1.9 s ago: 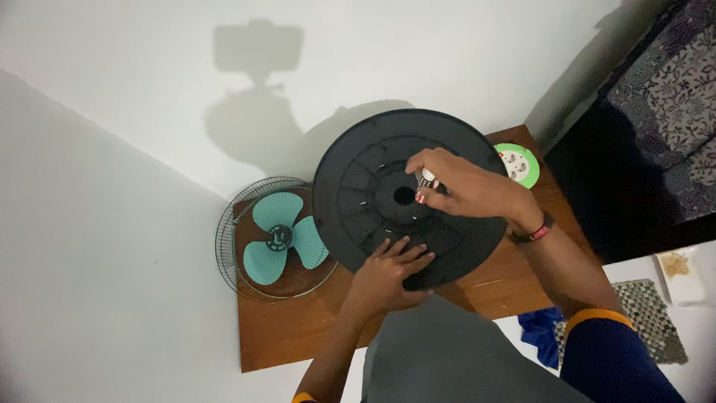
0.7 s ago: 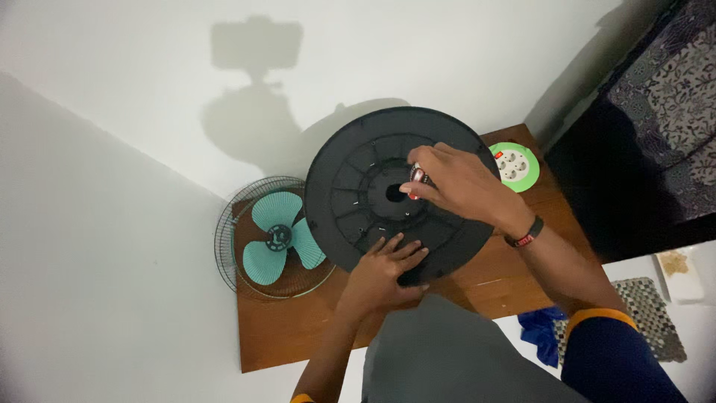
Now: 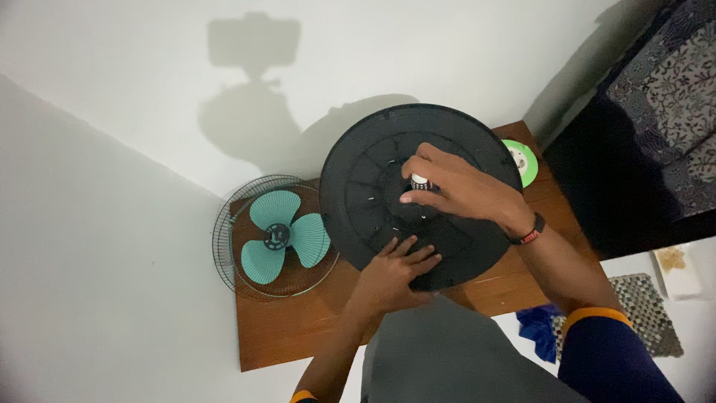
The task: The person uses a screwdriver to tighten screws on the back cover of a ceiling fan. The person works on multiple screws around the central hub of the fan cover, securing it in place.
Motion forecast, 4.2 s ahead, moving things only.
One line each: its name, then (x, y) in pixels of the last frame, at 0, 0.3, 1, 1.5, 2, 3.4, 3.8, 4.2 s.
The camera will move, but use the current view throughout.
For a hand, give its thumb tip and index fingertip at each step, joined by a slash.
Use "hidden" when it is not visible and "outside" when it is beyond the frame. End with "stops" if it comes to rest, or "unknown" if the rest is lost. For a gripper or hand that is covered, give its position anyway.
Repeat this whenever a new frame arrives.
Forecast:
round black plastic fan cover: (420, 196) (414, 193) (414, 193) (411, 192) (411, 187) (410, 193) (407, 190) (405, 189)
left hand: (432, 302)/(436, 258) (432, 294)/(435, 252) (431, 294)/(430, 252) (436, 284)/(421, 246) (343, 211)/(331, 194) (325, 217)/(317, 193) stops
right hand: (407, 203)/(407, 180) (418, 185)/(412, 161) (413, 179)/(417, 160) (414, 176)/(419, 162) (416, 175)/(420, 163) (412, 193)/(417, 163) stops

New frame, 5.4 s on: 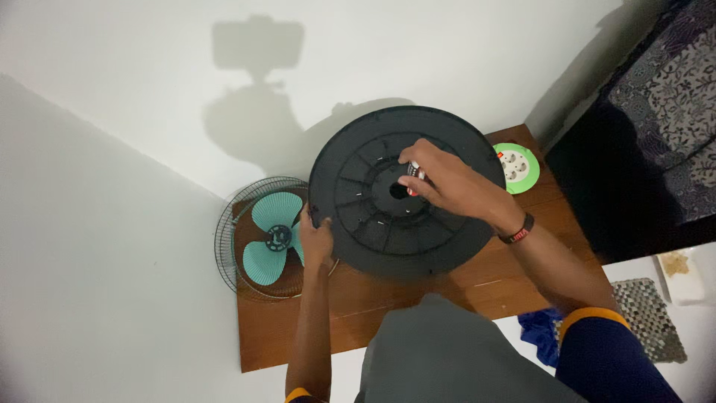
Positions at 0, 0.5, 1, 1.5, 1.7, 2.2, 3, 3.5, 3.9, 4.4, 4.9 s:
right hand: (404, 184)/(404, 162) (404, 192)/(403, 166) (401, 191)/(390, 163) (404, 186)/(390, 151) (408, 183)/(389, 147) (406, 181)/(392, 152) (409, 177)/(397, 154) (409, 179)/(403, 150) (405, 182)/(399, 154) (406, 181)/(398, 156) (414, 170)/(406, 149)

